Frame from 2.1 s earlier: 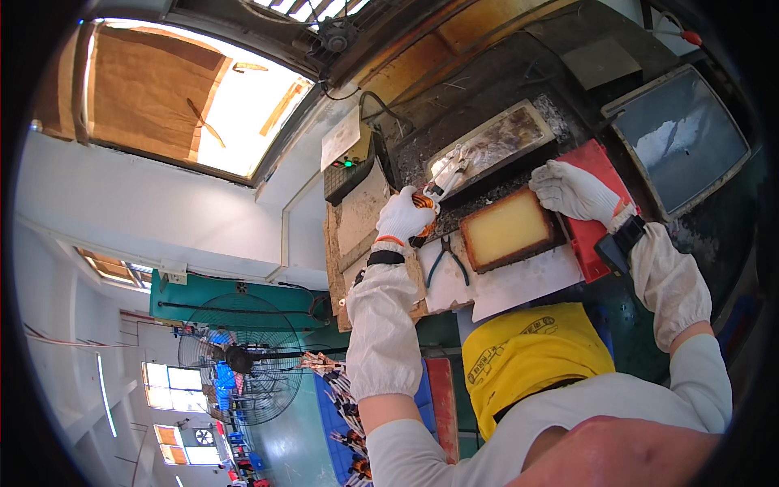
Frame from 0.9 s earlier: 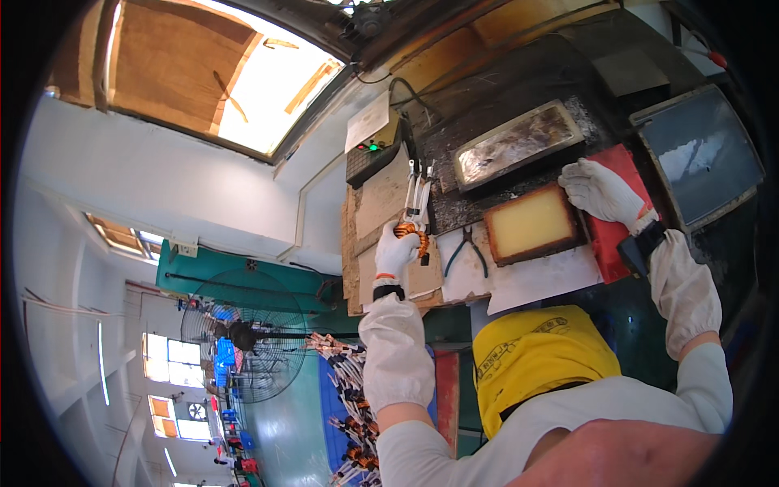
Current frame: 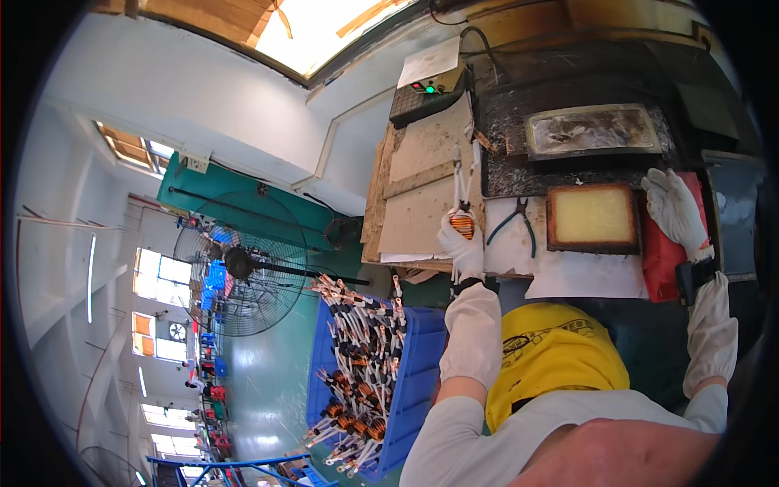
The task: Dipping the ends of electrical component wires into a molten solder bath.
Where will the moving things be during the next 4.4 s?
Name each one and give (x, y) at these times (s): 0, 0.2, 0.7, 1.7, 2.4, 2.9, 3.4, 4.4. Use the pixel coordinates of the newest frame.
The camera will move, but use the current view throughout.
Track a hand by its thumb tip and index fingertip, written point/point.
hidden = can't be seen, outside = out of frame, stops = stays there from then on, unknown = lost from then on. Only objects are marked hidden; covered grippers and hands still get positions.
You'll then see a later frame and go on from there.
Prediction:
copper coil with white lead wires: (461, 224) (474, 222) (445, 222) stops
left hand: (474, 226)/(449, 213) (484, 225)/(461, 208) (459, 225)/(432, 216) stops

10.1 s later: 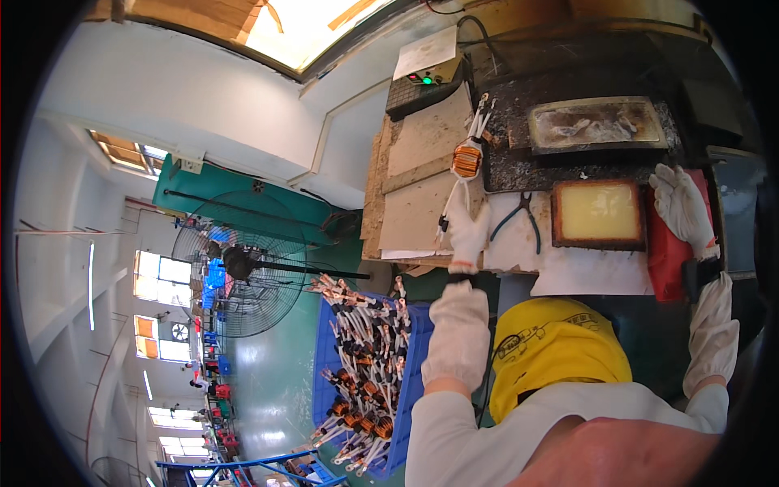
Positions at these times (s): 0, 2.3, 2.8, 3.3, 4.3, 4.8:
left hand: (488, 209)/(462, 192) (389, 410)/(381, 415) stops

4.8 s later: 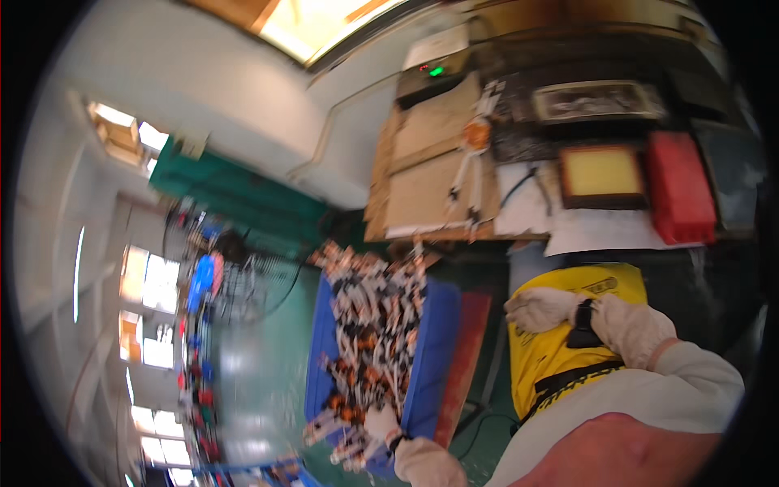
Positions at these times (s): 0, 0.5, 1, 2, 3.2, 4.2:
copper coil with white lead wires: (371, 413) (370, 409) (392, 402) (489, 358) (534, 337) (535, 318)
left hand: (386, 398)/(379, 406) (382, 398)/(375, 409) (381, 385)/(373, 395) (479, 337)/(472, 334) (522, 350)/(525, 335) (472, 348)/(473, 344)
right hand: (524, 294)/(514, 308) (516, 299)/(507, 311) (516, 299)/(504, 311) (539, 353)/(534, 334) (535, 350)/(523, 323) (543, 332)/(534, 306)

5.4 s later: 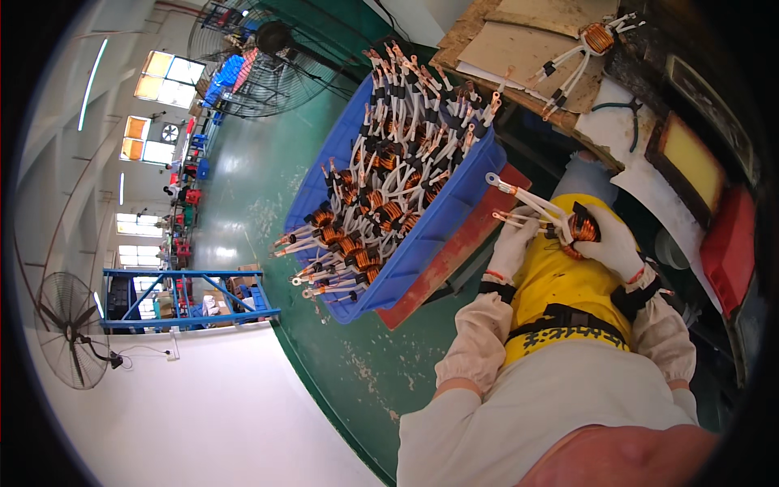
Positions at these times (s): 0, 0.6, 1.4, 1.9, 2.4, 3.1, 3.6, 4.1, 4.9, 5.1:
left hand: (535, 223)/(535, 207) (542, 236)/(536, 216) (573, 244)/(567, 238) (572, 243)/(566, 240) (573, 243)/(566, 240) (570, 244)/(565, 241) (567, 242)/(568, 224) (560, 237)/(560, 232) (563, 242)/(560, 233) (566, 242)/(562, 234)

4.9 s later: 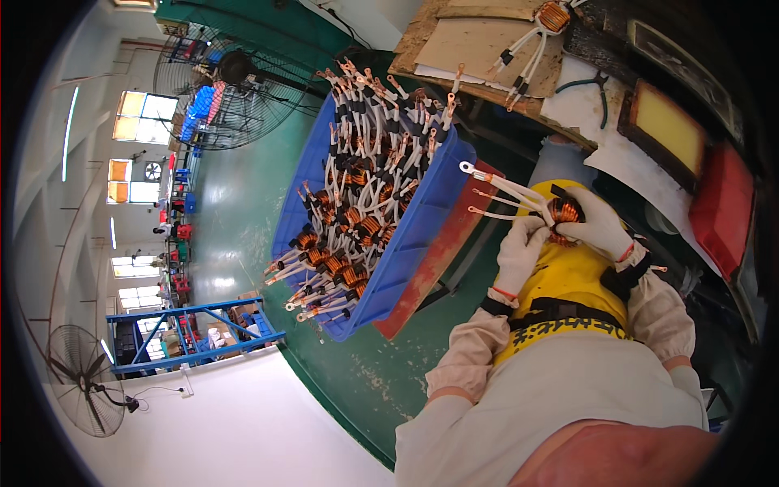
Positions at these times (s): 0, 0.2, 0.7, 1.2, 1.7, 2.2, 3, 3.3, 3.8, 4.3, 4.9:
left hand: (543, 232)/(539, 223) (546, 231)/(541, 224) (547, 228)/(541, 225) (529, 239)/(529, 232) (547, 236)/(547, 225) (557, 246)/(556, 236) (558, 239)/(554, 232) (530, 249)/(526, 241) (537, 237)/(532, 230) (543, 235)/(538, 230) (500, 231)/(498, 228)
right hand: (565, 228)/(569, 189) (562, 235)/(570, 195) (558, 237)/(567, 191) (558, 235)/(565, 199) (561, 219)/(563, 199) (564, 211)/(562, 197) (563, 211)/(562, 201) (561, 211)/(561, 199) (557, 218)/(562, 196) (555, 230)/(563, 198) (554, 241)/(564, 207)

